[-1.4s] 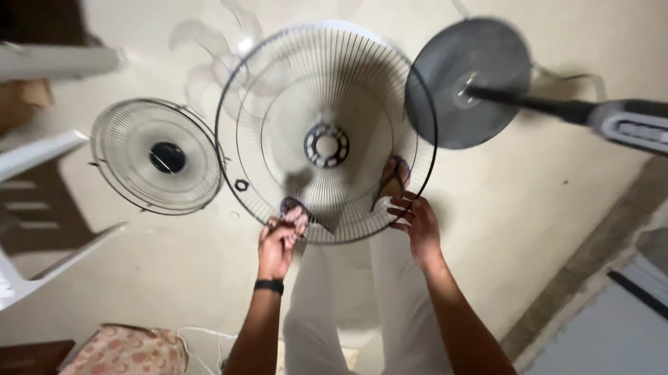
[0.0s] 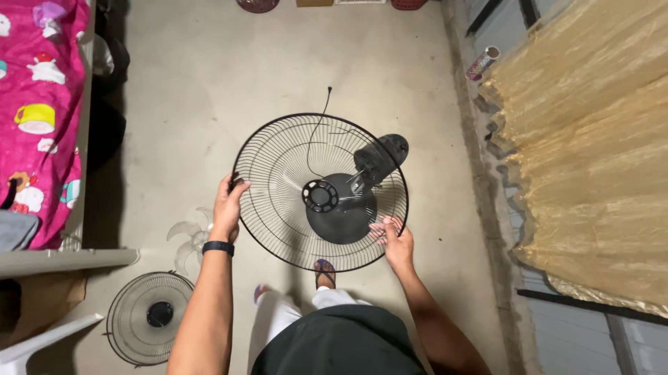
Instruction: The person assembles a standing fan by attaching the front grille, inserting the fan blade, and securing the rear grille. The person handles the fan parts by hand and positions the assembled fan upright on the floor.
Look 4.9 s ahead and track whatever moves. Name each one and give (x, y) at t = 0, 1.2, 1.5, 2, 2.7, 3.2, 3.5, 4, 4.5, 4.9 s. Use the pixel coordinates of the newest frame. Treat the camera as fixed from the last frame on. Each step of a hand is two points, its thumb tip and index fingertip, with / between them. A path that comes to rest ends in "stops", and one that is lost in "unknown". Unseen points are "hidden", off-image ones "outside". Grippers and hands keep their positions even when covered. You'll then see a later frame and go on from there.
black wire rear fan grille with open hub: (320, 194) (365, 193) (365, 191) (366, 189) (366, 192) stops
left hand: (247, 185)/(239, 173) (306, 144)/(302, 149) (305, 131)/(303, 142) (303, 127)/(307, 137) (303, 129)/(314, 136) (306, 128)/(317, 136) (307, 131)/(316, 139) (306, 132)/(317, 141) (306, 130)/(322, 143) (308, 129)/(323, 139)
right hand: (387, 220)/(381, 219) (408, 246)/(412, 236) (408, 244)/(409, 238) (411, 238)/(410, 234) (411, 241)/(412, 236) (412, 242)/(414, 237) (415, 242)/(418, 238) (415, 241)/(418, 242) (412, 243)/(416, 242) (410, 244)/(413, 242)

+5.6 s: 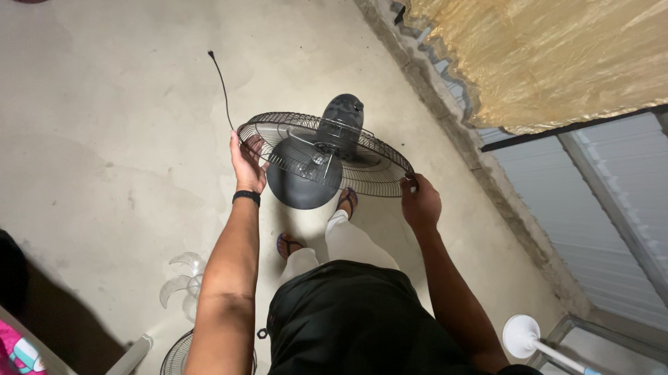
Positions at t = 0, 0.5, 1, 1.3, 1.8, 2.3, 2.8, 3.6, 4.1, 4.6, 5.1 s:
black wire rear fan grille with open hub: (327, 153) (325, 153) (326, 150) (326, 146) (266, 209) stops
black plastic lock nut: (262, 333) (262, 333) (262, 333) (262, 333) (262, 333) (262, 333) (262, 333) (262, 333) (302, 356) (297, 359) (333, 347)
left hand: (231, 134)/(251, 132) (231, 135)/(248, 132) (236, 139)/(251, 137) (240, 153)/(243, 150) (246, 298)/(244, 309) outside outside (281, 363)/(274, 364) (276, 356)/(264, 360) (273, 356)/(260, 359) (291, 352)/(279, 353)
right hand: (403, 179)/(408, 175) (401, 180)/(408, 179) (393, 179)/(407, 173) (385, 192)/(414, 174) (404, 263)/(401, 261) (342, 258)/(342, 261) (343, 319)/(345, 316) (316, 352)/(319, 346) (321, 349)/(324, 344) (318, 348)/(322, 342) (312, 362)/(316, 355)

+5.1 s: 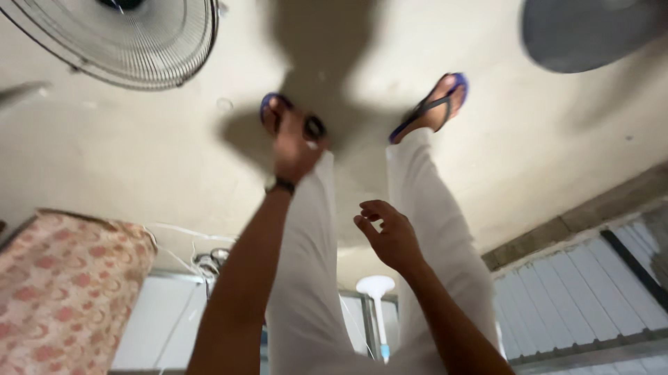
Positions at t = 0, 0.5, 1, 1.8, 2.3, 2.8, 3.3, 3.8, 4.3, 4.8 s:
black plastic lock nut: (314, 128) (390, 276) outside outside hidden hidden hidden hidden hidden hidden
left hand: (324, 139)/(309, 116) outside/(421, 363) unknown
right hand: (358, 218)/(364, 208) (410, 347)/(419, 330) outside unknown

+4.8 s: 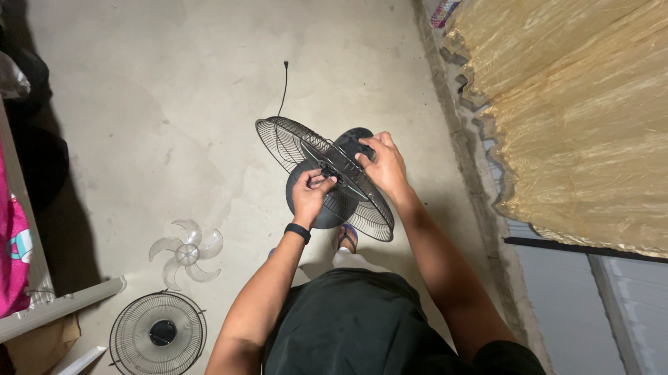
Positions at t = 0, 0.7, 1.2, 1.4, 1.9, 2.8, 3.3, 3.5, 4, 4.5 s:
left hand: (333, 180)/(323, 171) (326, 175)/(316, 170) (337, 183)/(320, 171) (337, 186)/(324, 170) (324, 172)/(325, 177) (324, 170)/(325, 176) (337, 179)/(322, 167) (334, 185)/(319, 166) (320, 168)/(320, 173) (334, 182)/(319, 168)

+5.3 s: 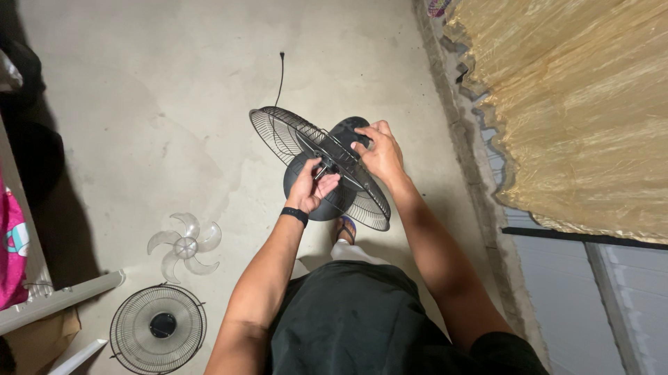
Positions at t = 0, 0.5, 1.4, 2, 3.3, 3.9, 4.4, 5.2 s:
left hand: (318, 159)/(325, 169) (333, 176)/(319, 158) (332, 169)/(319, 161) (328, 165)/(316, 158) (336, 173)/(321, 163) (337, 173)/(320, 164) (338, 173)/(322, 165) (339, 174)/(328, 161)

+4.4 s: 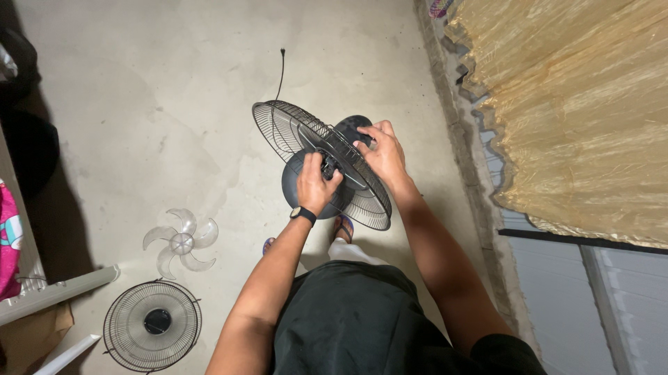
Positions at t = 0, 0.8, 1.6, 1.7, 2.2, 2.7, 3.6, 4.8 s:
black plastic lock nut: (328, 166) (332, 164) (361, 158) (361, 158) (361, 158) (361, 158) hidden hidden
left hand: (338, 171)/(322, 162) (339, 173)/(329, 159) (331, 192)/(313, 168) (311, 202)/(291, 182) (243, 359)/(234, 366) outside outside (288, 352)/(290, 355)
right hand: (355, 143)/(359, 129) (358, 144)/(361, 129) (396, 149)/(401, 135) (421, 156)/(426, 145) (357, 240)/(358, 228) outside/(259, 370) outside (257, 277)/(260, 277)

